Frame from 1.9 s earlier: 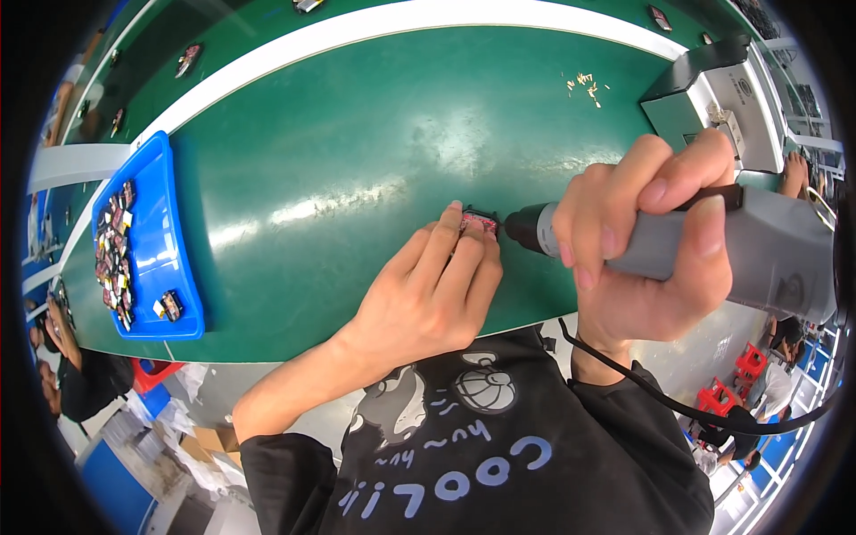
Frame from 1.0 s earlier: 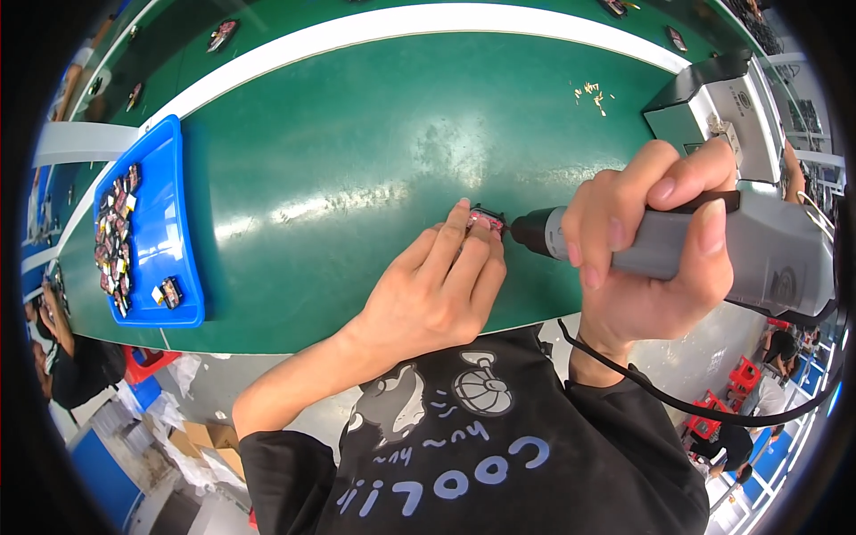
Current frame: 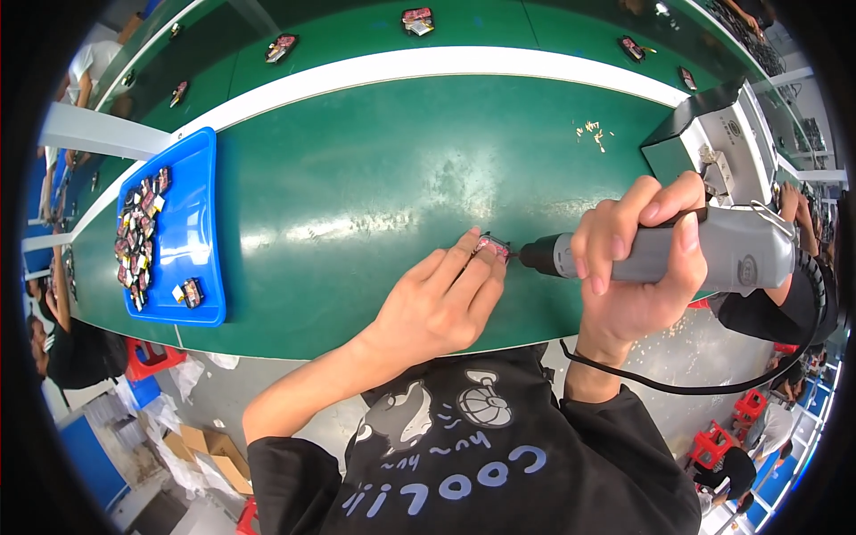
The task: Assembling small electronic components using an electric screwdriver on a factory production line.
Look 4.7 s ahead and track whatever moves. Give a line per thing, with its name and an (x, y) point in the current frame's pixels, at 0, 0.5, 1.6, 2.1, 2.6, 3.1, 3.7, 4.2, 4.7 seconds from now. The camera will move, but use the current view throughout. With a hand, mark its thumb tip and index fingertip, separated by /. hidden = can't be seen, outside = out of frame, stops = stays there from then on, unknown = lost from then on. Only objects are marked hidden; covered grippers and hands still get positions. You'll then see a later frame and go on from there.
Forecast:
gray electric screwdriver: (669, 251) (633, 280) (817, 198) (751, 251) (696, 237) (677, 220) (669, 217) (673, 228) (668, 227)
small pink and black component: (492, 249) (495, 263) (608, 52) stops
small pink and black component: (417, 20) (417, 20) (494, 141) (503, 221) stops
left hand: (475, 279)/(495, 259) (477, 303)/(489, 277) (476, 162)/(484, 119) (462, 241)/(487, 207) (483, 253)/(494, 239) (479, 255)/(495, 236) (482, 255)/(487, 243) stops
right hand: (697, 219)/(656, 221) (556, 268)/(576, 256) (815, 156)/(799, 157) (779, 222)/(745, 210) (731, 205)/(678, 195) (707, 190)/(656, 182) (662, 186)/(625, 180) (703, 192)/(654, 186) (698, 191)/(648, 186)

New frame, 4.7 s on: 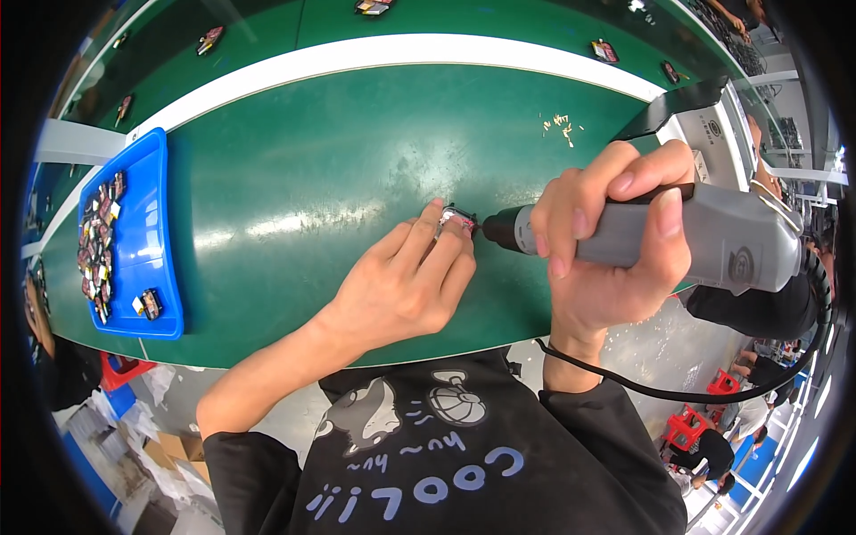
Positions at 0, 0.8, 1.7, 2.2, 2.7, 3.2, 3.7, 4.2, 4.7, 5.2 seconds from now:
gray electric screwdriver: (649, 233) (649, 231) (648, 233) (647, 234) (645, 236) (820, 292) (797, 203) (754, 220) (656, 205) (657, 204)

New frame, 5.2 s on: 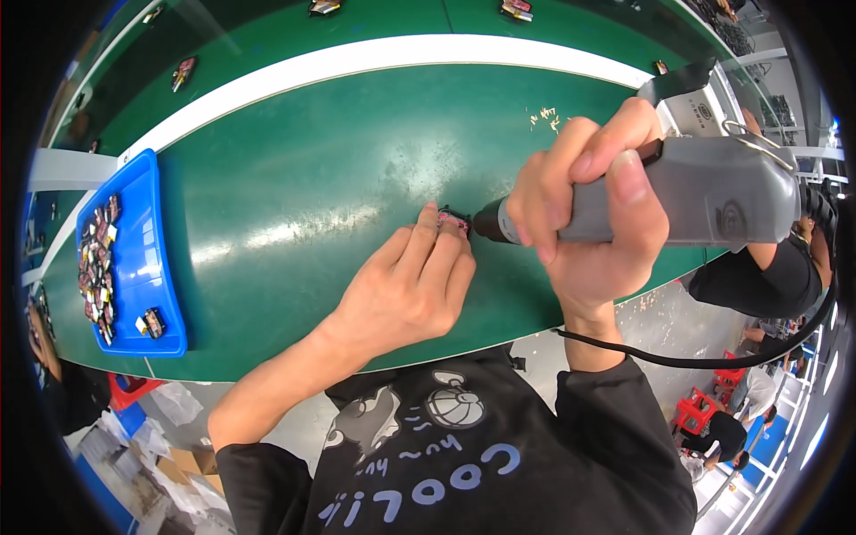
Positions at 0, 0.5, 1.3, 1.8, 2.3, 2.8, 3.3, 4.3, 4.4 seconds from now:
gray electric screwdriver: (645, 198) (651, 220) (648, 225) (801, 227) (791, 171) (733, 236) (678, 202) (615, 157) (616, 161)
small pink and black component: (452, 223) (453, 224) (454, 225) (532, 146) (594, 86) (634, 48) stops
small pink and black component: (516, 8) (516, 8) (516, 8) (516, 8) (659, 39) (444, 222) (437, 213) (430, 205) (432, 206)
left hand: (442, 247)/(441, 244) (435, 254)/(448, 243) (438, 263)/(443, 243) (518, 13)/(522, 5) (553, 27)/(564, 12) (409, 260)/(442, 209) (419, 234)/(437, 202) (427, 241)/(422, 234) (426, 241)/(422, 235)
right hand: (636, 161)/(587, 166) (670, 188)/(612, 172) (594, 192)/(580, 192) (833, 224)/(818, 197) (793, 133)/(776, 139) (780, 215)/(748, 200) (719, 156)/(657, 142) (590, 122)/(562, 140) (583, 124)/(560, 142)

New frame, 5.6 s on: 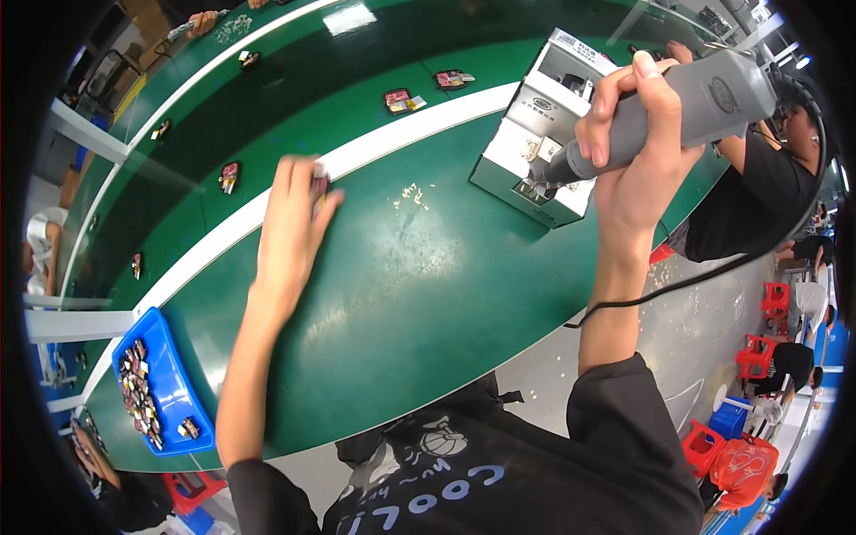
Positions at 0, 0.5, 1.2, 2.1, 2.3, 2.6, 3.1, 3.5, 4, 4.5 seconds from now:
gray electric screwdriver: (653, 118) (666, 114) (567, 196) (377, 273) (376, 271) (375, 261) (390, 293) (649, 244) (634, 128) (563, 200)
small pink and black component: (318, 182) (311, 307) (330, 303) (319, 307) (324, 305) (327, 304) (330, 301) (346, 222) (377, 114) (377, 114)
small pink and black component: (230, 177) (230, 177) (230, 177) (230, 177) (230, 177) (230, 177) (230, 177) (230, 177) (306, 220) (359, 296)
left hand: (335, 200)/(323, 172) (313, 330)/(313, 303) (340, 326)/(345, 297) (345, 328)/(344, 314) (346, 329)/(347, 312) (348, 330)/(349, 312) (348, 331)/(348, 318) (330, 119)/(327, 89) (320, 223)/(310, 200) (335, 326)/(345, 301)
right hand: (647, 63)/(633, 87) (673, 53)/(646, 68) (575, 133)/(546, 155) (387, 214)/(347, 238) (381, 219)/(346, 242) (362, 225)/(343, 244) (333, 283)/(353, 270) (741, 221)/(695, 202) (648, 55)/(626, 85) (594, 139)/(544, 155)

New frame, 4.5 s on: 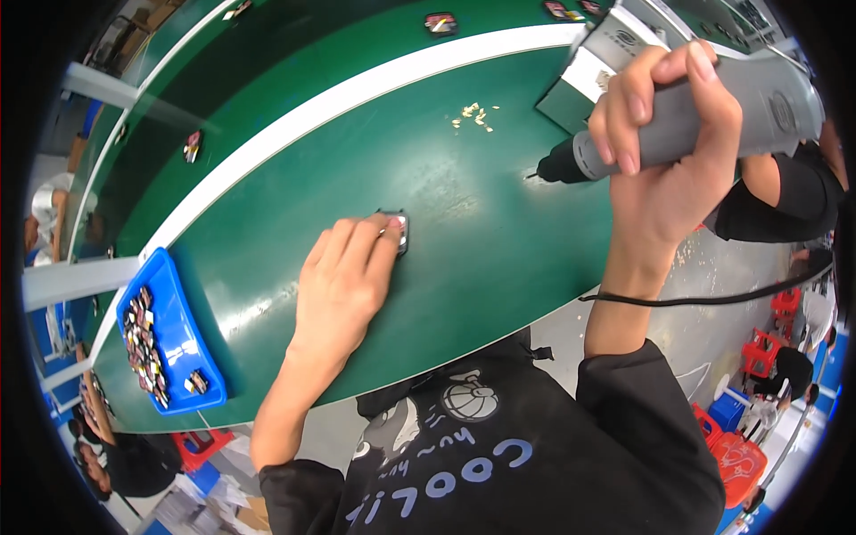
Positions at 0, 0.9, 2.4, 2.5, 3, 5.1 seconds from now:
gray electric screwdriver: (682, 123) (461, 139) (454, 99) (456, 101) (501, 99) (657, 158)
small pink and black component: (395, 230) (358, 231) (366, 223) (366, 222) (373, 221) (293, 300)
left hand: (376, 258)/(391, 228) (395, 262)/(397, 237) (405, 230)/(402, 222) (406, 230)/(404, 220) (409, 239)/(408, 219) (396, 283)/(381, 268)
right hand: (713, 72)/(667, 74) (440, 67)/(411, 103) (363, 102)/(398, 114) (371, 102)/(403, 115) (432, 77)/(432, 94) unknown

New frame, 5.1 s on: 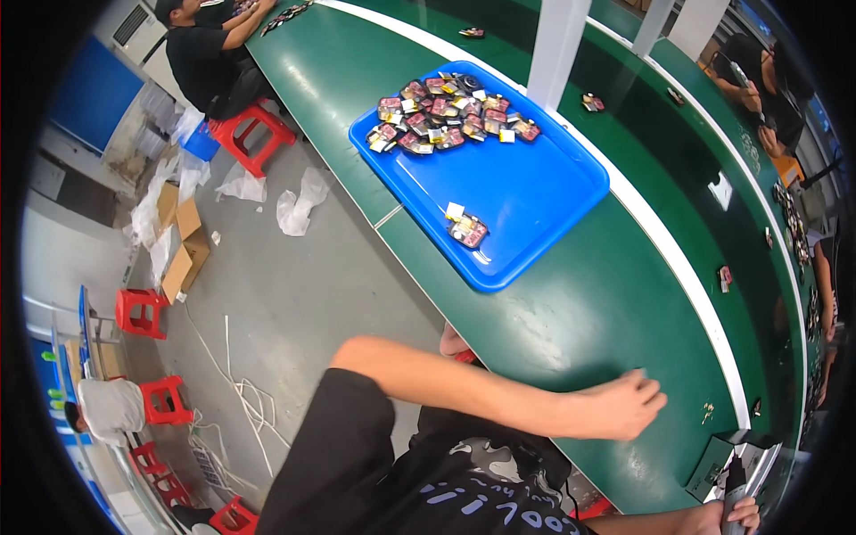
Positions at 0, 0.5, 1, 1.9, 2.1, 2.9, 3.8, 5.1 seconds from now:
gray electric screwdriver: (734, 498) hidden hidden outside outside hidden (722, 502) (718, 460)
small pink and black component: (639, 376) (331, 106) hidden hidden hidden hidden hidden hidden
small pink and black component: (725, 278) (725, 278) (725, 278) (725, 278) (725, 278) (722, 342) (627, 403) (628, 407)
left hand: (620, 416)/(629, 403) (325, 114)/(325, 97) (397, 128)/(421, 90) unknown

